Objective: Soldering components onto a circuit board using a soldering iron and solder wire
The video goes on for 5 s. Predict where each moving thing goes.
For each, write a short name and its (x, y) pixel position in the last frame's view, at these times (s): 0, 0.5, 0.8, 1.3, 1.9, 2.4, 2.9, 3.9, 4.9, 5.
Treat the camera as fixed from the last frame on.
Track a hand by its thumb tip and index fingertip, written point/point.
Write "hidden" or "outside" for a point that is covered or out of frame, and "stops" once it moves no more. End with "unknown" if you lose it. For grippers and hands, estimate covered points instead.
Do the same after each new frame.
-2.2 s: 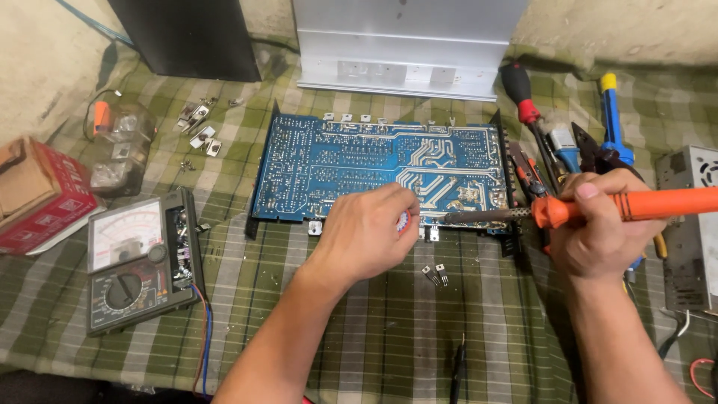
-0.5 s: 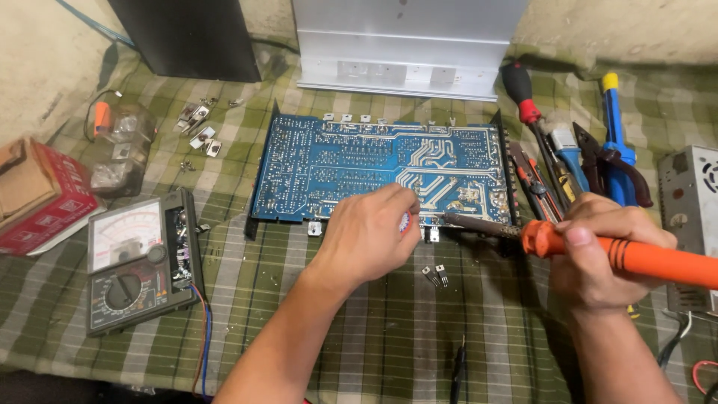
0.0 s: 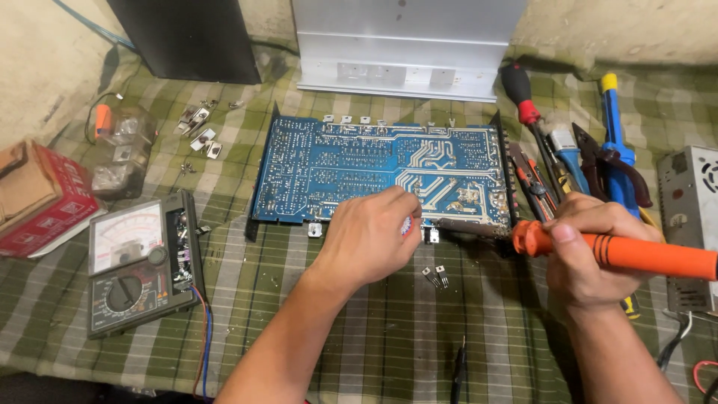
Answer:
orange soldering iron: (561, 244) (561, 243) (562, 243) (561, 243) (493, 207) (512, 208) (600, 174) (577, 191) stops
red solder wire spool: (406, 226) (409, 227) (409, 228) (408, 225) (418, 240) (420, 257) (412, 260) (399, 266) stops
left hand: (413, 218)/(409, 217) (414, 221)/(410, 219) (415, 219)/(410, 218) (414, 218)/(409, 216) (431, 215)/(433, 214) (433, 245)/(441, 250) (433, 289)/(416, 264) (403, 210)/(396, 219) stops
right hand: (558, 225)/(564, 239) (558, 225)/(565, 241) (558, 225)/(565, 241) (561, 224)/(567, 240) (457, 220)/(464, 194) (485, 214)/(490, 194) (623, 156)/(605, 172) (581, 170)/(581, 181) (575, 171)/(576, 184) (574, 170)/(576, 186)

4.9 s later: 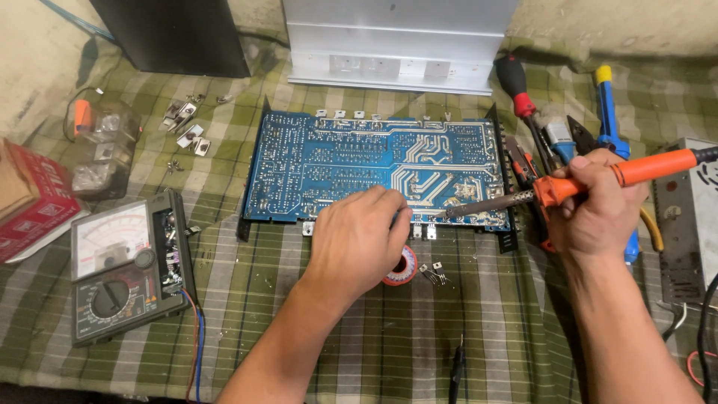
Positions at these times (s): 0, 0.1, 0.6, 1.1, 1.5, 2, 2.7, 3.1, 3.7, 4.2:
red solder wire spool: (398, 266) (398, 266) (398, 266) hidden hidden hidden (409, 265) (384, 215) stops
left hand: (401, 208)/(395, 217) (404, 209)/(396, 216) (413, 217)/(401, 208) (422, 235)/(426, 188) (427, 237)/(433, 192) (425, 228)/(437, 211) (411, 287)/(406, 254) (411, 207)/(382, 215) (419, 217)/(389, 208) (407, 201)/(409, 198)
right hand: (576, 166)/(577, 179) (575, 164)/(577, 181) (570, 162)/(574, 183) (567, 163)/(575, 190) (567, 162)/(576, 190) (566, 162)/(575, 188) (590, 161)/(588, 183) (588, 163)/(586, 178) (577, 164)/(577, 176) (578, 162)/(576, 175)

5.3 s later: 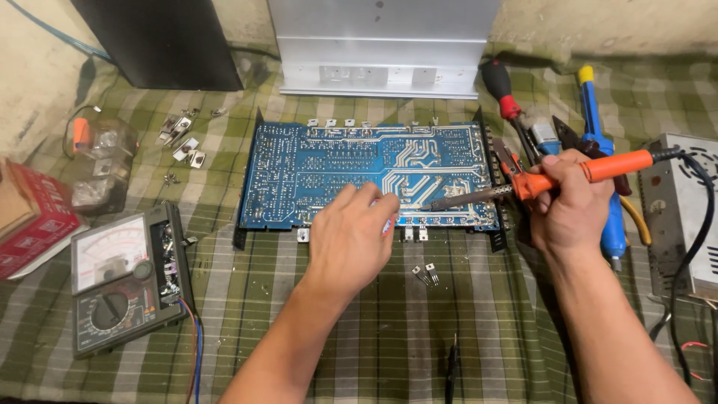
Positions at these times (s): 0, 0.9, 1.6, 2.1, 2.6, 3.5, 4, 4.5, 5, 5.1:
red solder wire spool: (386, 226) (390, 223) (391, 224) hidden hidden hidden hidden hidden (399, 214) (396, 214)
left hand: (387, 217)/(387, 214) (379, 218)/(387, 209) (382, 219)/(390, 208) (380, 213)/(392, 213) (383, 212)/(396, 207) (389, 216)/(401, 214) (392, 216)/(403, 214) (404, 218)/(413, 217) (393, 204)/(395, 199) (393, 204)/(393, 199)

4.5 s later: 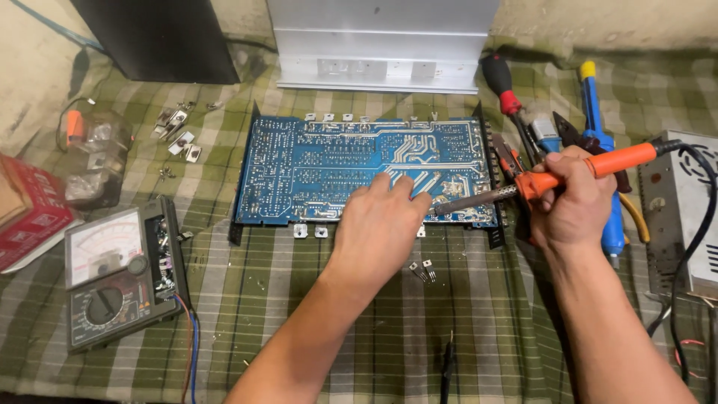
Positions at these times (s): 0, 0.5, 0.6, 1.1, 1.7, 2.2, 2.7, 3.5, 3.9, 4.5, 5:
orange soldering iron: (552, 178) (555, 179) (555, 178) (554, 178) (553, 178) (553, 179) (565, 176) (586, 160) outside (552, 275) (497, 206)
red solder wire spool: hidden (398, 210) (394, 210) (399, 219) (409, 226) (403, 218) (397, 210) (373, 208) (372, 245) (497, 319) (443, 314)
left hand: (403, 214)/(412, 213) (392, 200)/(393, 195) (392, 200)/(391, 195) (399, 215)/(398, 207) (404, 217)/(409, 209) (404, 215)/(413, 211) (399, 209)/(400, 193) (386, 187)/(390, 187) (400, 227)/(381, 236) (516, 294)/(508, 298) (461, 294)/(467, 278)
right hand: (554, 159)/(559, 178) (557, 162)/(559, 176) (558, 160)/(559, 176) (557, 159)/(560, 176) (556, 159)/(560, 178) (555, 161)/(560, 179) (572, 157)/(570, 173) (601, 140)/(601, 149) outside (519, 286)/(521, 261) (469, 209)/(467, 196)

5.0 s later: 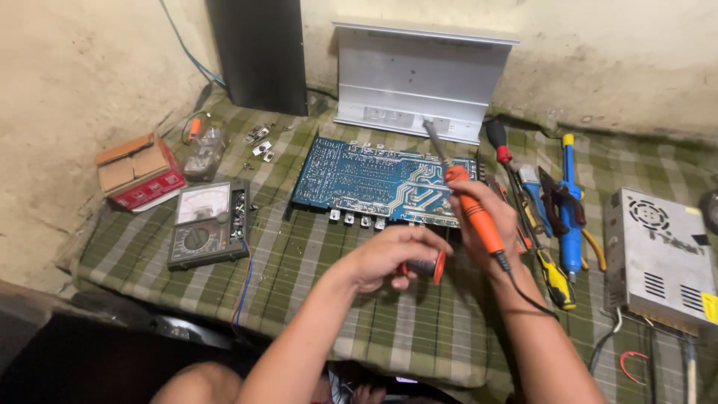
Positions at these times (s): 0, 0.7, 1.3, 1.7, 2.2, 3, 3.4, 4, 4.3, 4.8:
orange soldering iron: (467, 198) (517, 196) (509, 200) (509, 201) (508, 201) (510, 202) (554, 193) outside outside hidden
red solder wire spool: (425, 266) (374, 198) hidden hidden hidden hidden hidden hidden (367, 270) (364, 272)
left hand: (437, 248)/(445, 247) (384, 187)/(386, 188) (384, 202)/(381, 209) (387, 203)/(380, 210) (388, 204)/(384, 210) (388, 203)/(387, 207) (394, 230)/(393, 227) (389, 270)/(389, 264) (399, 265)/(392, 237) (388, 169)/(388, 165)
right hand: (450, 200)/(448, 188) (530, 180)/(514, 189) (515, 187)/(512, 197) (515, 188)/(511, 195) (514, 188)/(511, 196) (518, 188)/(515, 195) (573, 181)/(559, 188) outside outside (592, 239)/(596, 242)

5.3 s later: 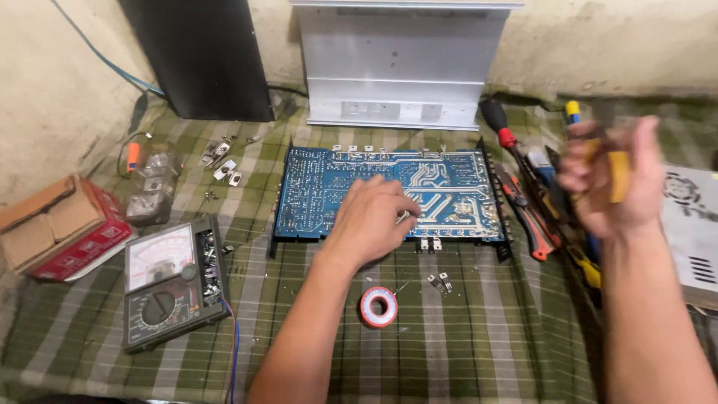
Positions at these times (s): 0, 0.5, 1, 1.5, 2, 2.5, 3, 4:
yellow-handled cutters: (606, 159) (478, 188) (462, 210) (446, 194) (446, 211) (437, 215) (435, 218) hidden
left hand: (417, 217)/(417, 211) (413, 219)/(415, 220) (394, 193)/(394, 186) (410, 193)/(410, 200) (382, 177)/(373, 185) (380, 176)/(373, 184) (379, 176)/(371, 184) (396, 169)/(391, 172)
right hand: (629, 123)/(586, 126) (475, 198)/(464, 170) (464, 217)/(476, 211) (438, 217)/(453, 211) (462, 207)/(457, 201) (462, 213)/(458, 207) (464, 214)/(460, 214) (553, 176)/(564, 182)

